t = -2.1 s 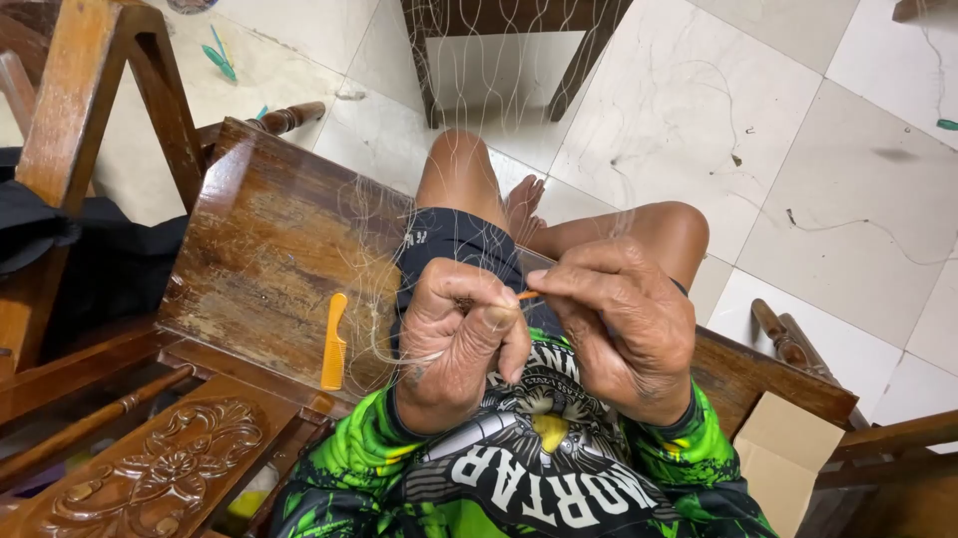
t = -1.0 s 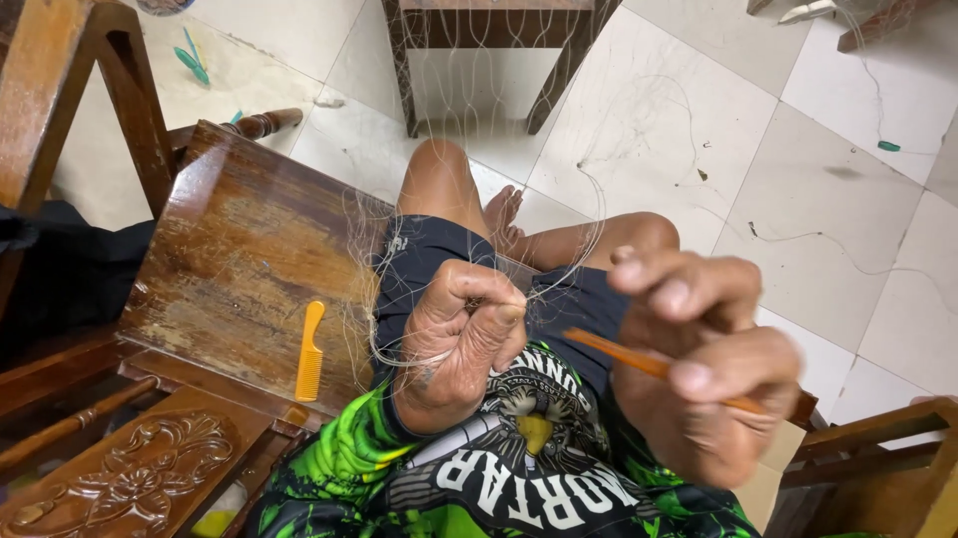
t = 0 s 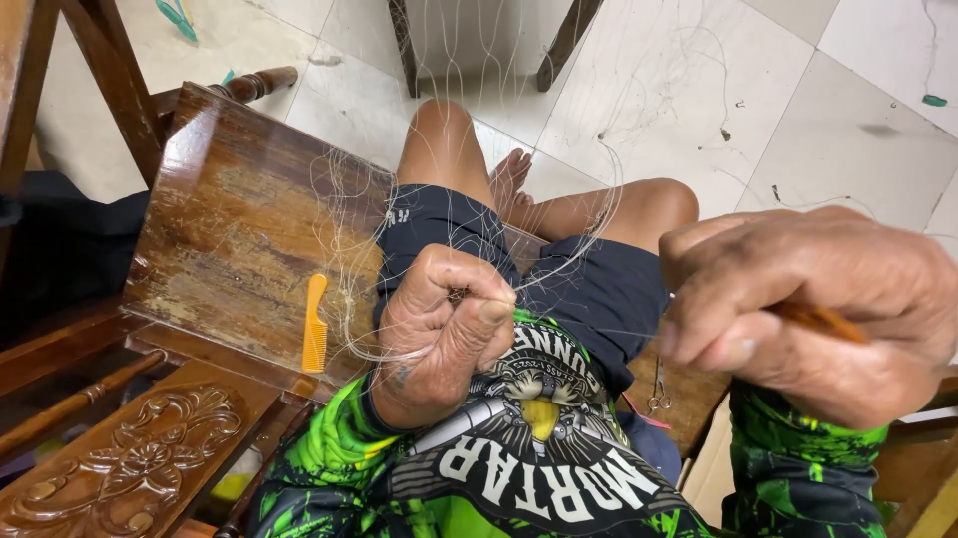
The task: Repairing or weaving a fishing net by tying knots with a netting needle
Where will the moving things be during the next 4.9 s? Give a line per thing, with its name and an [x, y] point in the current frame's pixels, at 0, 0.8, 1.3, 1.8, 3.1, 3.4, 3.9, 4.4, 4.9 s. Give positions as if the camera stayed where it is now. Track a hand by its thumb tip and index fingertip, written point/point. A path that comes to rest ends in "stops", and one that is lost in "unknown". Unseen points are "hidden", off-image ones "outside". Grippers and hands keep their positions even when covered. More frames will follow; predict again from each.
orange netting needle: [816, 320] hidden hidden hidden [602, 318] [613, 315] [847, 407] hidden hidden
clear nylon fishing net: [442, 187] [442, 191] [425, 192] [425, 186] [441, 184] [438, 183] [439, 181] [450, 164] [469, 151]
left hand: [495, 300]/[497, 295] [491, 295]/[489, 292] [484, 289]/[482, 286] [473, 282]/[471, 278] [482, 275]/[481, 268] [477, 269]/[475, 263] [492, 272]/[491, 265] [492, 249]/[497, 245] [506, 247]/[507, 249]
right hand: [706, 348]/[672, 360] [891, 218]/[882, 265] [848, 187]/[895, 241] unknown

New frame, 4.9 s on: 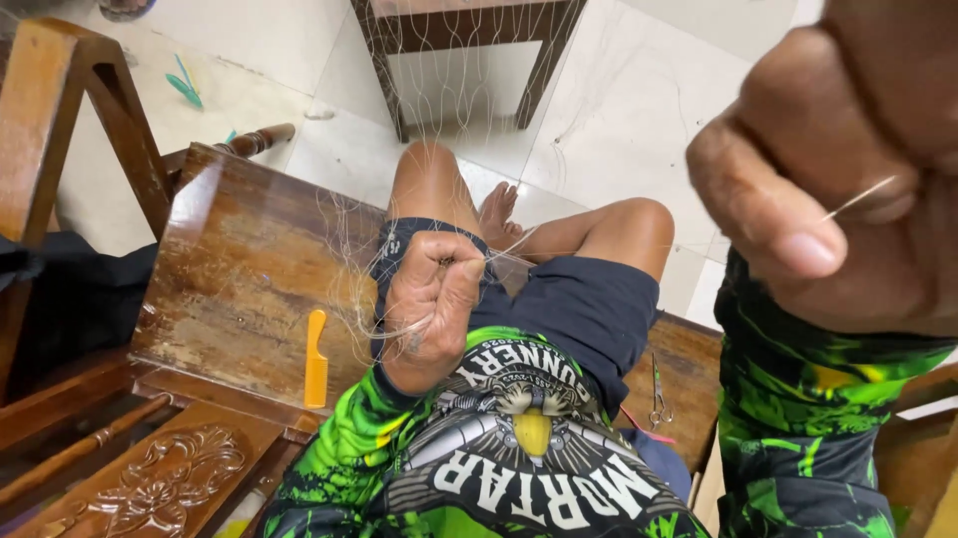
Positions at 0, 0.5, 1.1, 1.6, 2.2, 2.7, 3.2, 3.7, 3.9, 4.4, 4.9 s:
orange netting needle: hidden hidden hidden hidden [511, 274] [573, 327] [239, 252] [284, 435] [292, 471] [437, 480] [550, 355]
clear nylon fishing net: [434, 179] [445, 180] [459, 181] [430, 190] [418, 206] [425, 213] [509, 103] [458, 195] [454, 202] [448, 207] [437, 204]
left hand: [474, 261]/[476, 263] [485, 268]/[488, 266] [487, 261]/[483, 263] [466, 277]/[466, 276] [474, 305]/[481, 305] [496, 265]/[489, 258] [508, 263]/[505, 251] [501, 283]/[497, 274] [502, 290]/[491, 288] [489, 306]/[481, 300] [488, 317]/[485, 322]
right hand: outside outside [301, 488]/[279, 491] [453, 452]/[406, 440] [542, 259]/[530, 262] [566, 320]/[529, 335] [405, 209]/[353, 232] [311, 458]/[269, 489] [334, 462]/[302, 489] [474, 469]/[431, 476] [576, 341]/[567, 333]

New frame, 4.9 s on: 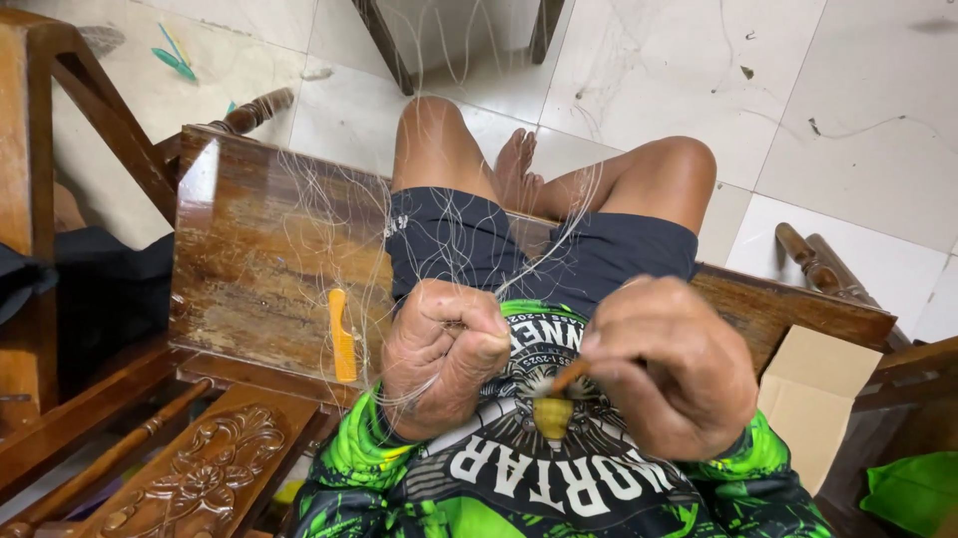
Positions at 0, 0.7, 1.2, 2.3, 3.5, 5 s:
orange netting needle: [570, 374] [482, 517] [560, 420] [545, 299] [545, 315] hidden
clear nylon fishing net: [427, 202] [403, 187] [371, 187] [406, 190] [413, 203] [462, 175]
left hand: [496, 333]/[495, 334] [482, 285]/[483, 280] [431, 266]/[446, 268] [490, 308]/[503, 306] [513, 316]/[517, 325] [526, 252]/[520, 250]
right hand: [602, 355]/[590, 348] [512, 489]/[488, 494] [568, 400]/[559, 415] [570, 288]/[570, 275] [560, 300]/[549, 294] outside

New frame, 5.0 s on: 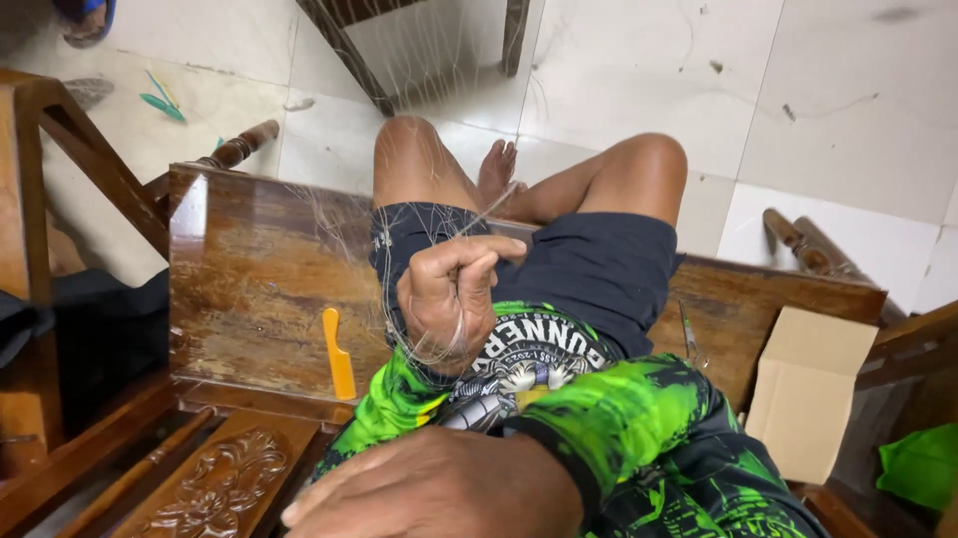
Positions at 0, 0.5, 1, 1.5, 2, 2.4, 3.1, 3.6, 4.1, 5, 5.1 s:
orange netting needle: hidden hidden [453, 503] [532, 368] [504, 315] [508, 308] [559, 307] [639, 349] [607, 372] [493, 291] [488, 300]
clear nylon fishing net: [419, 187] [421, 195] [402, 196] [400, 207] [385, 218] [362, 226] [355, 228] [357, 225] [362, 227] [352, 230] [350, 230]
left hand: [488, 254]/[483, 253] [472, 282]/[468, 275] [449, 310]/[451, 320] [466, 321]/[486, 360] [460, 329]/[495, 366] [454, 328]/[497, 381] [440, 337]/[459, 341] [443, 330]/[458, 331] [442, 330]/[459, 331] [446, 330]/[461, 338] [446, 330]/[462, 338]
right hand: outside outside [471, 489]/[434, 500] [558, 359]/[536, 346] [535, 319]/[533, 301] [535, 292]/[530, 295] [563, 308]/[549, 284] [587, 344]/[587, 358] [606, 359]/[577, 329] [541, 251]/[512, 266] [530, 259]/[505, 271]

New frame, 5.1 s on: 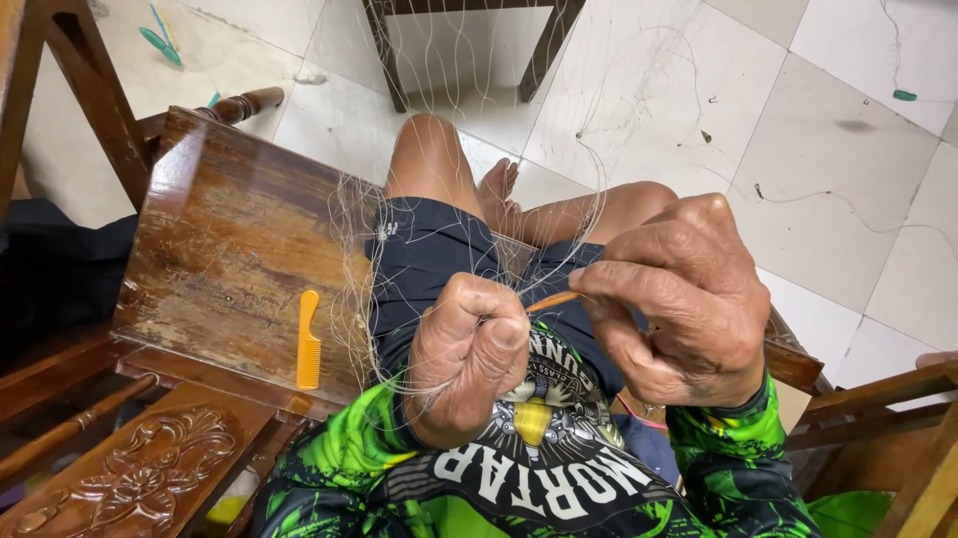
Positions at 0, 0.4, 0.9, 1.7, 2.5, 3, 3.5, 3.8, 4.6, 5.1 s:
orange netting needle: [555, 300] [563, 301] [551, 308] [499, 336] [637, 312] [724, 321] [602, 329] [598, 316] [620, 377] [586, 350]
clear nylon fishing net: [434, 209] [433, 207] [437, 207] [442, 206] [430, 199] [446, 193] [452, 191] [455, 193] [453, 186] [436, 172]
left hand: [513, 322]/[518, 334] [511, 326]/[516, 336] [513, 329]/[517, 337] [522, 328]/[522, 312] [504, 294]/[497, 289] [502, 298]/[504, 301] [505, 293]/[515, 306] [509, 301]/[528, 329] [494, 269]/[517, 293] [460, 246]/[472, 254]
right hand: [601, 270]/[580, 276] [593, 291]/[580, 280] [570, 296]/[568, 284] [513, 349]/[512, 302] [646, 309]/[667, 292] [634, 312]/[626, 301] [542, 309]/[532, 313] [533, 327]/[529, 284] [551, 364]/[552, 372] [535, 327]/[531, 336]

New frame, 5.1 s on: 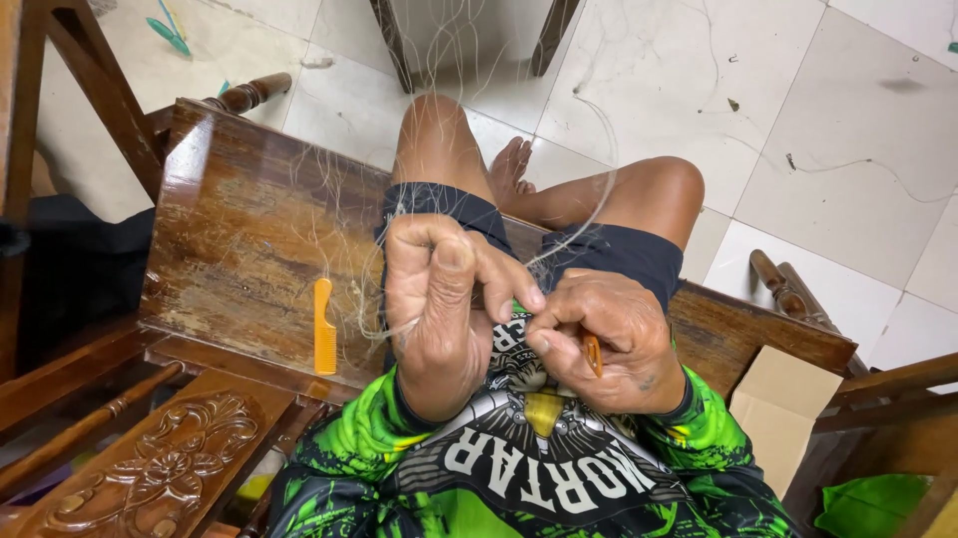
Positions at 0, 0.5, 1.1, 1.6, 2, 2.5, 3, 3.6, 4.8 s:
orange netting needle: [593, 353] [611, 436] [628, 346] [610, 338] [619, 355] [616, 373] [602, 378] [737, 444] [514, 487]
clear nylon fishing net: [427, 172] [412, 182] [436, 196] [438, 190] [428, 194] [423, 185] [418, 183] [450, 191] [456, 195]
left hand: [454, 250]/[468, 256] [474, 271]/[479, 269] [494, 301]/[507, 330] [491, 293]/[504, 302] [487, 284]/[514, 308] [473, 269]/[486, 271] [493, 274]/[499, 277] [518, 311]/[519, 338] [487, 312]/[487, 359]
right hand: [539, 329]/[535, 337] [555, 406]/[528, 382] [554, 350]/[551, 293] [546, 314]/[540, 310] [551, 324]/[548, 326] [560, 344]/[551, 336] [549, 348]/[541, 345] [644, 421]/[603, 427] [478, 454]/[473, 411]

